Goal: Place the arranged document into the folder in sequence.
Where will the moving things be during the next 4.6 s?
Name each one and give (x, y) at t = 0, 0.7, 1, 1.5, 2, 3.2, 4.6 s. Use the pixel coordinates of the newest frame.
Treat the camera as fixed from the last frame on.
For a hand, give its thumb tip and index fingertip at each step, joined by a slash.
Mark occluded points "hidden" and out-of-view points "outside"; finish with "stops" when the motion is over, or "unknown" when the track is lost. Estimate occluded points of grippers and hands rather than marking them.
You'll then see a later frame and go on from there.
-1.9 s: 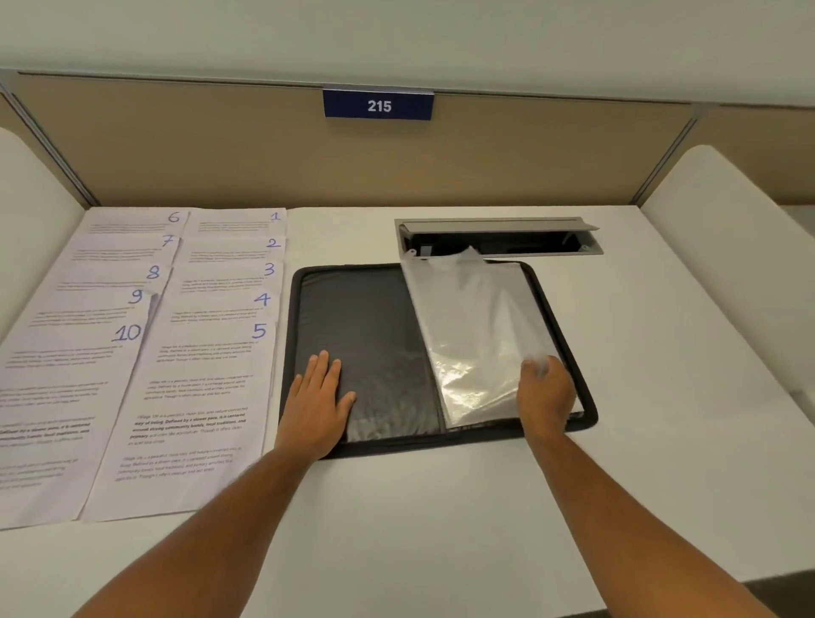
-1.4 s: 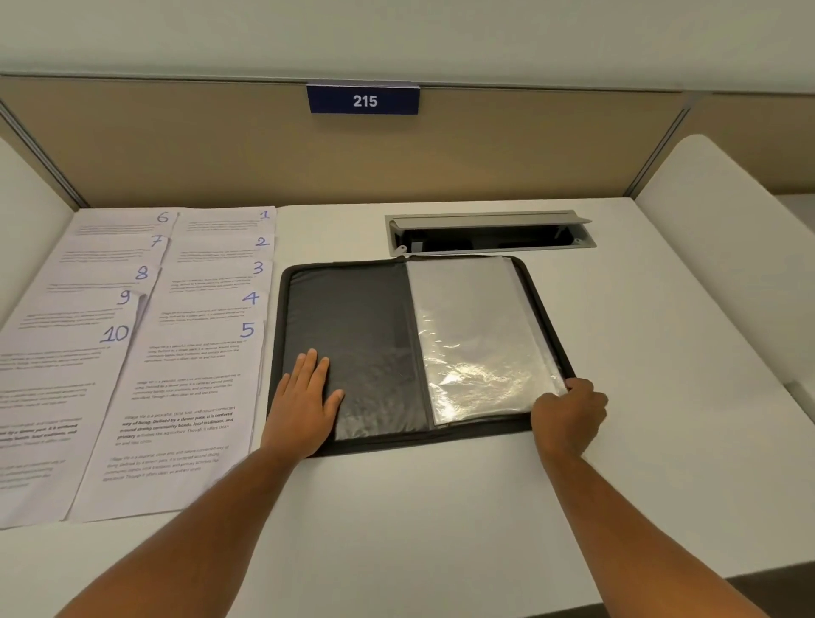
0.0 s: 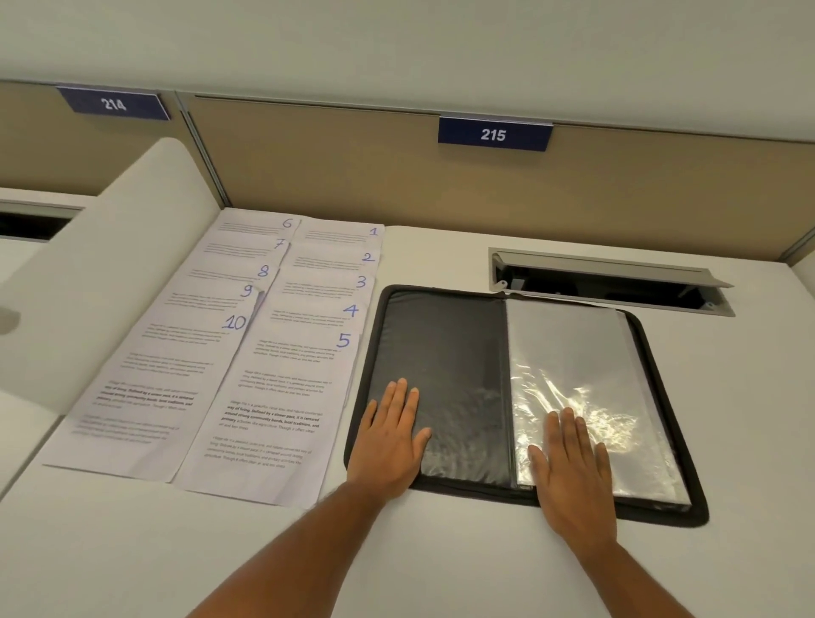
printed sheet numbered 1: (339, 234) (339, 234) (339, 234) (339, 234) (347, 235) (347, 190) (538, 418)
left hand: (427, 425)/(412, 386) (409, 402)/(403, 376) (373, 341)/(365, 314) (314, 254)/(308, 236) (322, 231)/(324, 213) (297, 136)/(300, 137) (458, 298)/(468, 305)
right hand: (536, 447)/(555, 417) (489, 410)/(508, 386) (428, 362)/(443, 337) (379, 259)/(386, 251) (375, 233)/(381, 223) (411, 157)/(406, 160) (608, 348)/(603, 347)

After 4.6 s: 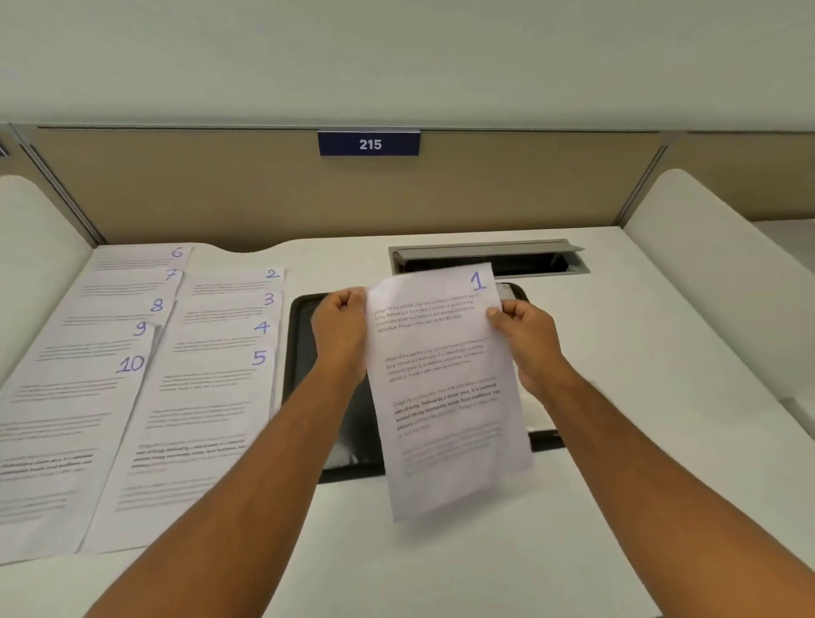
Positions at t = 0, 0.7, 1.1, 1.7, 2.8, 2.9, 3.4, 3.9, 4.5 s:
clear plastic sleeve: (535, 410) (535, 410) (461, 353) (465, 353) stops
printed sheet numbered 1: (446, 382) (570, 522) (578, 559) (562, 547) (548, 512) (548, 511) (548, 514) (515, 504) (523, 500)
left hand: (358, 292)/(368, 296) (476, 418)/(482, 413) (485, 419)/(489, 427) (485, 409)/(488, 416) (444, 432)/(457, 431) (444, 431)/(457, 431) (458, 421)/(462, 422) (457, 426)/(458, 427) (473, 423)/(471, 422)
right hand: (490, 310)/(487, 311) (573, 425)/(569, 428) (566, 454)/(568, 454) (553, 442)/(551, 446) (575, 421)/(574, 419) (572, 423)/(572, 418) (473, 466)/(468, 421) (468, 431)/(483, 399) (492, 442)/(496, 414)

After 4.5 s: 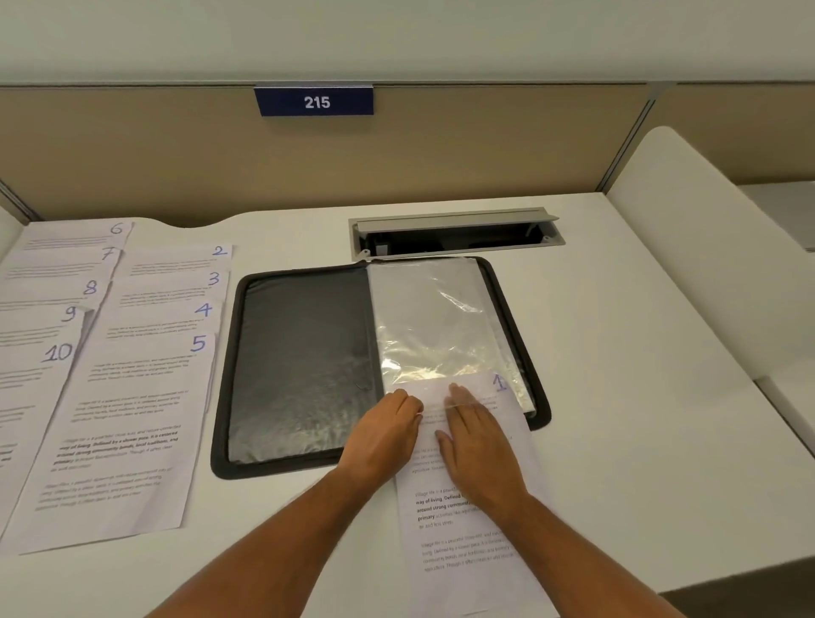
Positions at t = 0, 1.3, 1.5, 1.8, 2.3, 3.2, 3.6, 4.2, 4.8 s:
printed sheet numbered 1: (467, 491) (456, 459) (456, 454) (460, 452) (454, 421) (447, 383) (437, 350) (440, 346) (434, 327)
left hand: (419, 410)/(419, 409) (428, 424)/(430, 416) (428, 426)/(429, 415) (424, 421)/(420, 414) (418, 419)/(415, 420) (424, 419)/(418, 419) (421, 418)/(420, 416) (435, 412)/(441, 411) (436, 418)/(440, 411)
right hand: (438, 430)/(447, 400) (436, 409)/(462, 369) (438, 405)/(459, 362) (446, 412)/(460, 371) (433, 422)/(431, 381) (442, 425)/(435, 387) (431, 385)/(431, 362) (450, 409)/(444, 392) (440, 403)/(433, 367)

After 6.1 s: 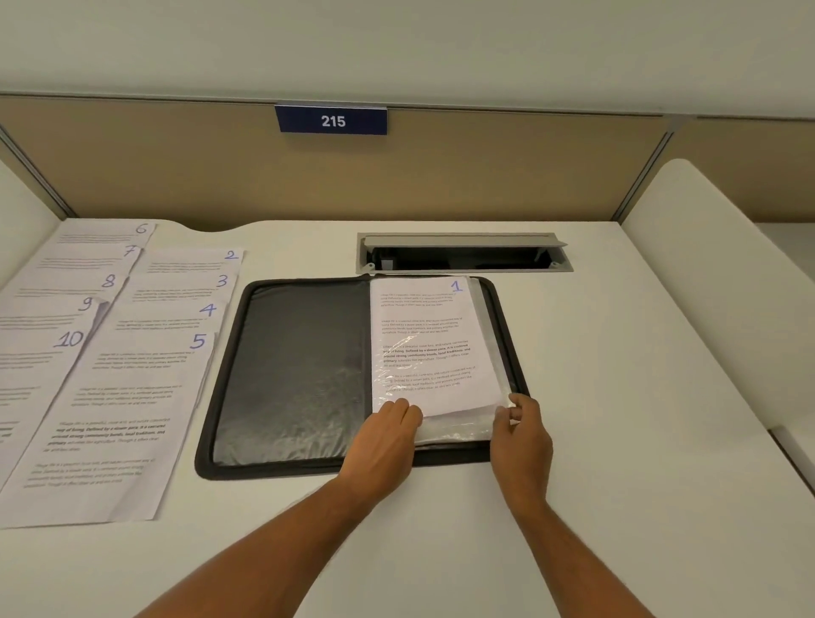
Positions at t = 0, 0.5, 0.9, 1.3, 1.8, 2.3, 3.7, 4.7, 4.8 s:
clear plastic sleeve: (436, 357) (432, 355) (371, 317) (296, 362) (309, 364) stops
printed sheet numbered 1: (430, 343) (430, 343) (375, 310) (303, 347) stops
printed sheet numbered 2: (190, 260) (190, 260) (190, 260) (190, 260) (190, 260) (190, 260) (200, 260) (167, 171) (177, 167)
left hand: (403, 442)/(416, 430) (405, 445)/(410, 444) (324, 350)/(348, 371) (233, 358)/(250, 369) (247, 408)/(247, 378) (216, 356)/(224, 351) (157, 258)/(163, 238) (105, 128)/(111, 122) (101, 116)/(113, 114)
right hand: (505, 410)/(510, 395) (486, 394)/(487, 395) (358, 377)/(355, 372) (295, 390)/(300, 377) (300, 405)/(316, 380) (266, 357)/(280, 339) (231, 241)/(235, 245) (228, 157)/(223, 151) (236, 155)/(232, 148)

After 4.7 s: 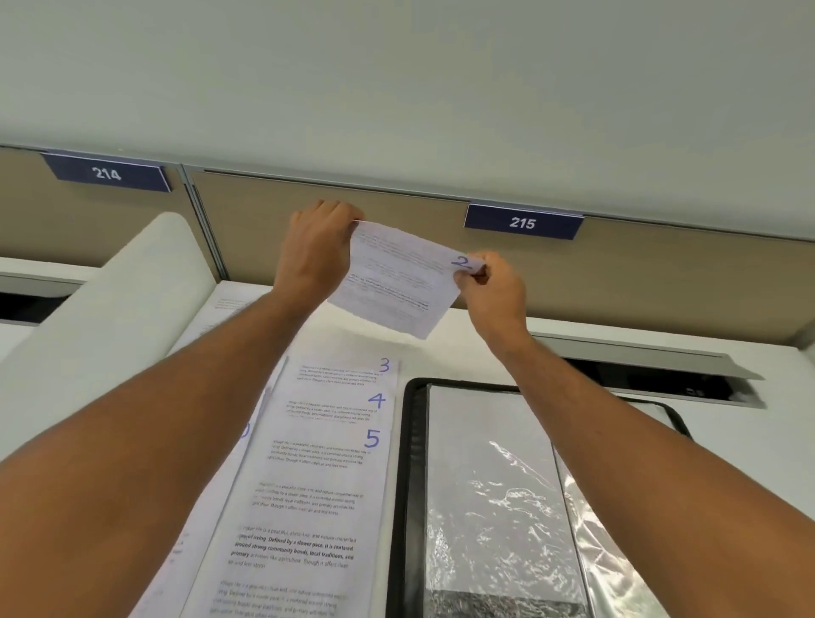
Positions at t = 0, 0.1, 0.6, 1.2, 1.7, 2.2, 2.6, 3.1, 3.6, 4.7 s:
printed sheet numbered 2: (396, 278) (414, 279) (508, 360) (672, 614) outside outside outside outside outside outside
clear plastic sleeve: (611, 535) (611, 535) (611, 535) (611, 535) (611, 535) (659, 524) (658, 521) (663, 524) (660, 519) (680, 535)
left hand: (347, 231)/(355, 226) (359, 224)/(367, 222) (458, 257)/(464, 254) (543, 495)/(558, 491) (610, 607)/(626, 617) (648, 617)/outside (640, 601)/(648, 613) outside outside/(624, 615) (621, 615)/outside
right hand: (462, 270)/(463, 266) (478, 272)/(478, 266) (589, 333)/(583, 313) (720, 518)/(709, 519) outside outside outside outside outside outside/(660, 598)

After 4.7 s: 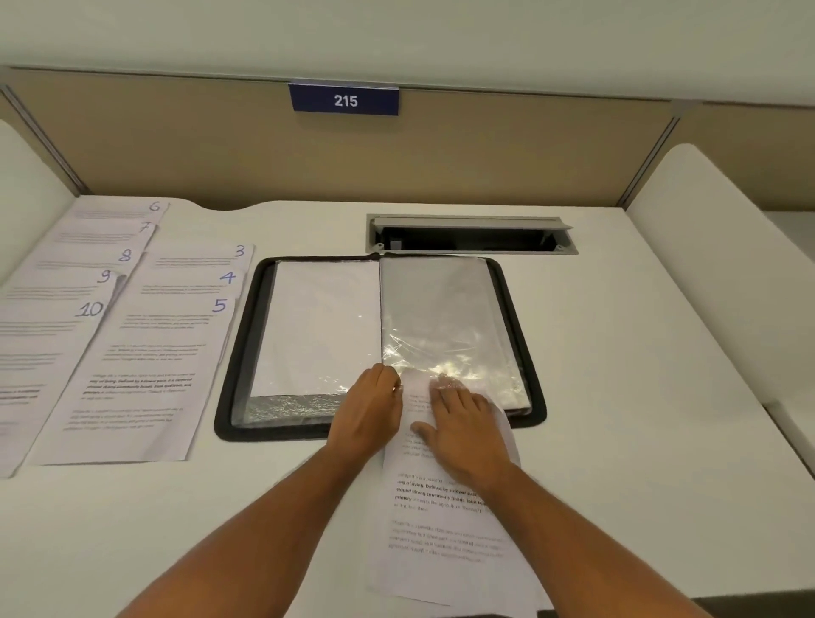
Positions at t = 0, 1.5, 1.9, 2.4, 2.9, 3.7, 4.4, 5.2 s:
printed sheet numbered 2: (452, 484) (481, 462) (472, 451) (452, 424) (452, 424) (445, 406) (445, 384) (443, 353)
left hand: (395, 389)/(393, 390) (427, 401)/(428, 402) (430, 394)/(430, 398) (428, 392)/(428, 398) (429, 399)/(431, 398) stops
right hand: (414, 420)/(434, 379) (437, 397)/(455, 370) (441, 415)/(439, 376) (443, 392)/(442, 362) (439, 407)/(436, 368) (446, 412)/(442, 375) (452, 417)/(448, 390) (451, 400)/(448, 377)

